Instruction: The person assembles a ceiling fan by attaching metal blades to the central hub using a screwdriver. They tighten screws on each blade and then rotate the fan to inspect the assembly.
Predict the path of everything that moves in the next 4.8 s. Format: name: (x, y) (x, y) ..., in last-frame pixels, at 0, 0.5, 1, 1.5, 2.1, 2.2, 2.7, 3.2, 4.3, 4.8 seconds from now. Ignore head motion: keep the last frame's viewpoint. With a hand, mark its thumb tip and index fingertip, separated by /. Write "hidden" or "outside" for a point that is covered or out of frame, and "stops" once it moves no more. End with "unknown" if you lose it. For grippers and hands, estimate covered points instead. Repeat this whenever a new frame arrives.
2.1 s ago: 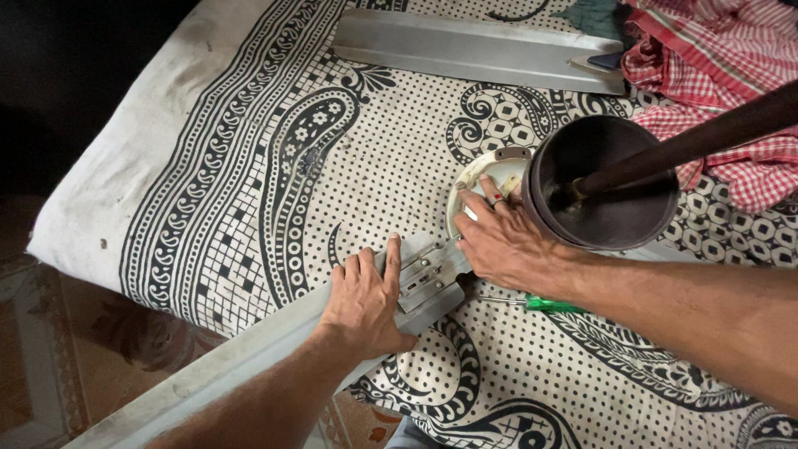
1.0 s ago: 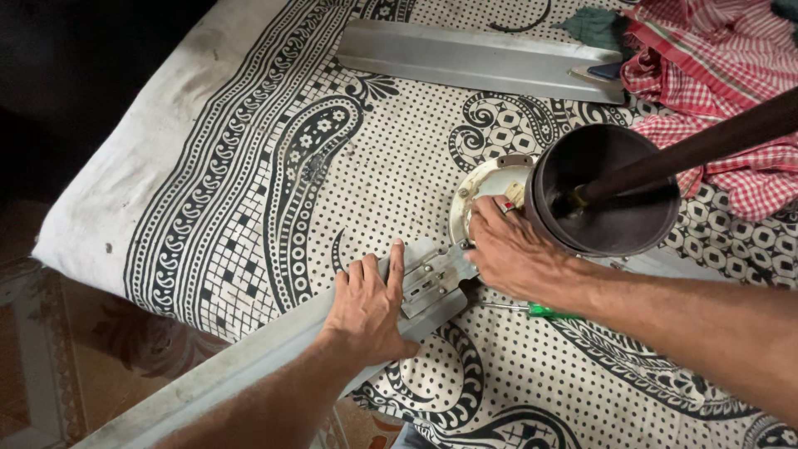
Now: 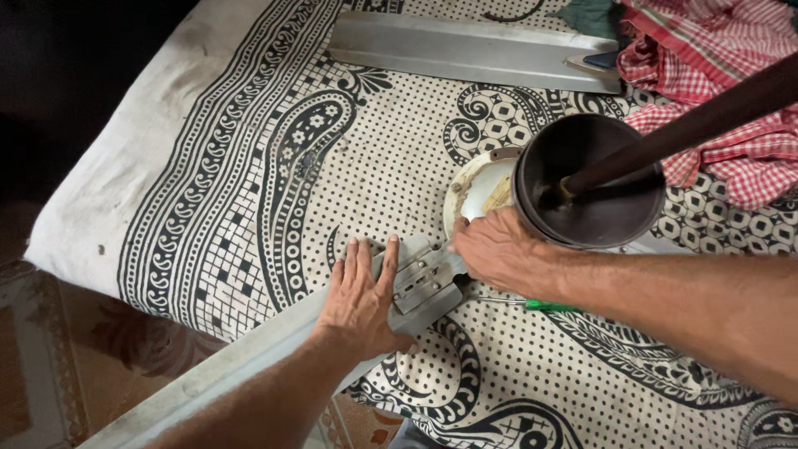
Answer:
left hand: (415, 349)/(393, 233) (417, 350)/(392, 235) (417, 353)/(391, 239) (419, 353)/(393, 237) (411, 323)/(396, 235) (413, 293)/(389, 217) (426, 184)/(394, 115) (492, 85)/outside (684, 24)/outside (699, 76)/outside
right hand: (460, 254)/(467, 243) (477, 253)/(453, 226) (460, 255)/(488, 246) (480, 255)/(473, 232) (461, 250)/(484, 246) (455, 247)/(471, 234) (464, 218)/(460, 156) (532, 106)/outside (636, 91)/outside (686, 126)/outside

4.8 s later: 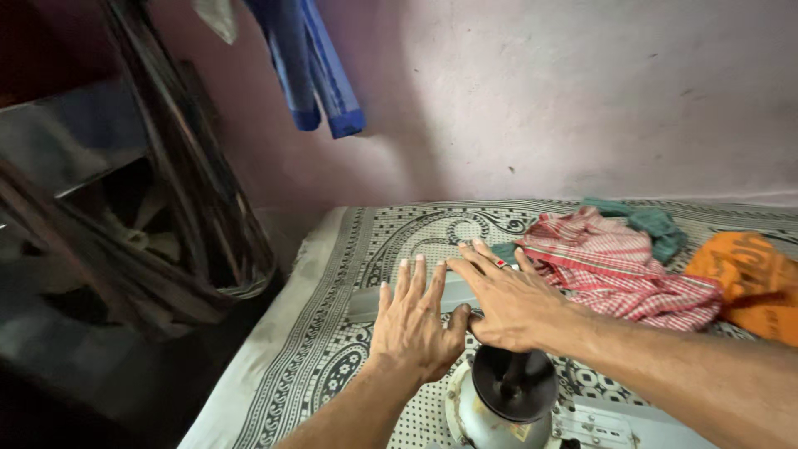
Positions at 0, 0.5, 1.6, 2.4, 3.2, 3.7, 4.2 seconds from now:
left hand: (466, 310)/(437, 257) (479, 323)/(450, 264) (491, 332)/(462, 276) outside/(409, 400) outside/(388, 444) outside/(414, 435) outside/(421, 440)
right hand: (480, 325)/(454, 258) (494, 339)/(466, 262) (507, 344)/(483, 269) outside/(607, 439) outside outside outside

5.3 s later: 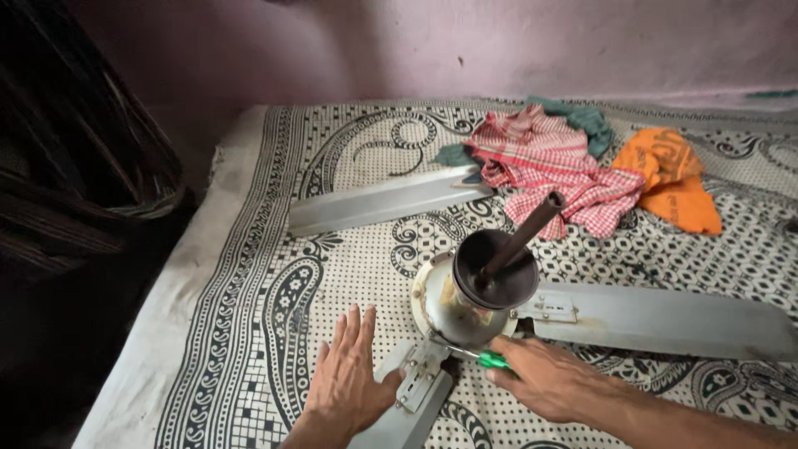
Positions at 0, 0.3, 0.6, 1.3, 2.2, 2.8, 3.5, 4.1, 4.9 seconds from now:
green-handled screwdriver: (487, 359) (457, 331) (446, 308) hidden (451, 330) (455, 326) (459, 329) (448, 334) (435, 340)
left hand: (402, 375)/(365, 306) (399, 334)/(352, 273) (378, 328)/(335, 278) (388, 357)/(338, 320) (371, 330)/(333, 296) (365, 333)/(331, 302) (359, 365)/(334, 333) (359, 370)/(336, 336) (351, 381)/(339, 364)
right hand: (494, 375)/(498, 357) (462, 343)/(476, 334) (446, 320)/(456, 306) (471, 334)/(471, 313) (456, 337)/(459, 314) (459, 334)/(468, 329) (462, 337)/(469, 335) (463, 337)/(466, 344) (462, 348)/(464, 334)

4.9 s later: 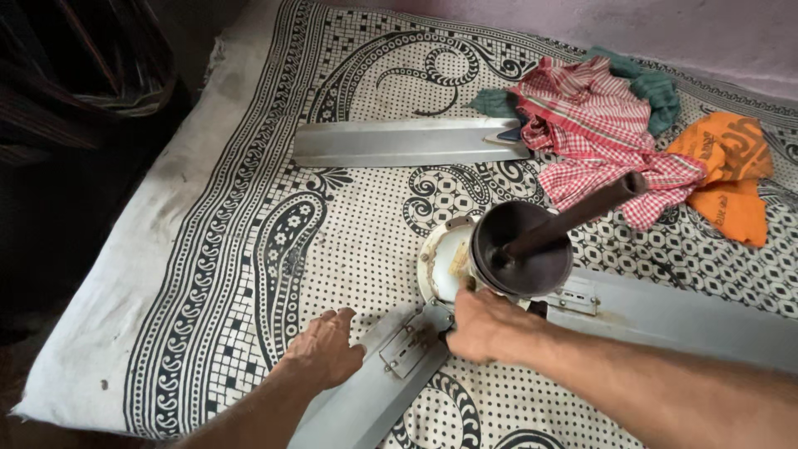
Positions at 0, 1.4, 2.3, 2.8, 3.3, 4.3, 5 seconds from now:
left hand: (355, 351)/(342, 328) (357, 357)/(343, 351) (361, 359)/(349, 345) (360, 360)/(351, 345) (361, 360)/(351, 344) (361, 360)/(355, 347) (366, 368)/(357, 356)
right hand: (478, 338)/(480, 321) (466, 342)/(475, 329) (469, 351)/(471, 329) (471, 330)/(469, 324) (463, 322)/(471, 319) (478, 332)/(479, 327) (471, 333)/(480, 334)

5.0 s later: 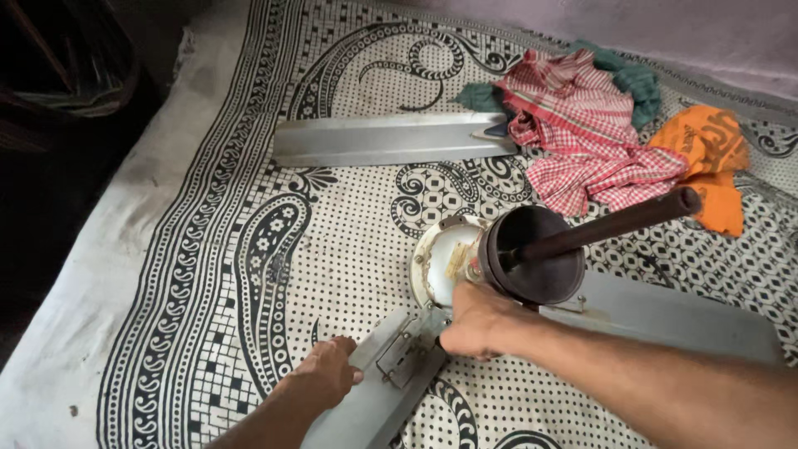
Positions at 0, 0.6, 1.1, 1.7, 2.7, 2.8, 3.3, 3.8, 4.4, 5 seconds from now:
green-handled screwdriver: hidden hidden hidden hidden (453, 315) (452, 314) (487, 349) (484, 343) (481, 336) hidden
right hand: (470, 338)/(477, 338) (449, 328)/(457, 319) (467, 352)/(474, 320) (452, 331)/(457, 323) (484, 338)/(487, 334) (479, 333)/(476, 324) (454, 319)/(461, 324) (469, 349)/(472, 326) (443, 314)/(450, 324) (474, 348)/(475, 337)

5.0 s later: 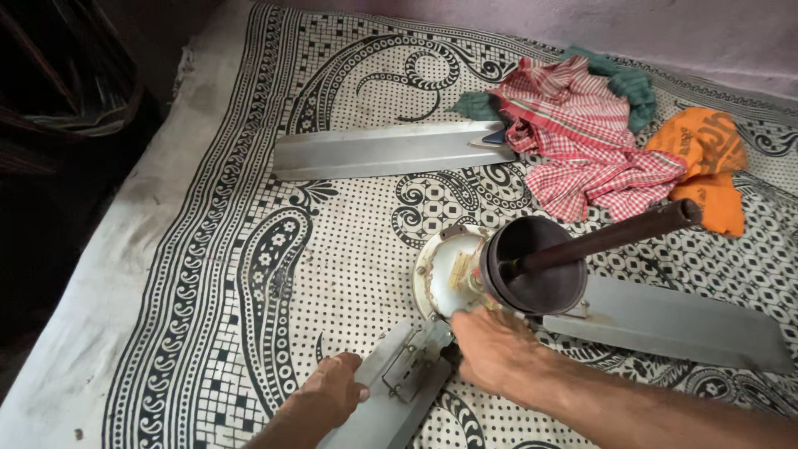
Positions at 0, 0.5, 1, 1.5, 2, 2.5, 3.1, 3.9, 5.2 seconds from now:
green-handled screwdriver: hidden hidden hidden hidden (465, 338) (469, 334) (474, 330) (484, 344) (478, 331)
left hand: (366, 390)/(357, 370) (363, 392)/(352, 373) (366, 392)/(349, 392) (363, 389)/(353, 376) (367, 380)/(356, 357) (365, 391)/(356, 372) (361, 385)/(352, 371) (370, 379)/(363, 359) (369, 377)/(362, 358)
right hand: (480, 357)/(480, 344) (450, 329)/(453, 330) (470, 364)/(475, 319) (484, 356)/(478, 350) (442, 326)/(448, 344) (479, 356)/(478, 344) (451, 321)/(457, 335) (452, 328)/(452, 336) (453, 314)/(454, 322)

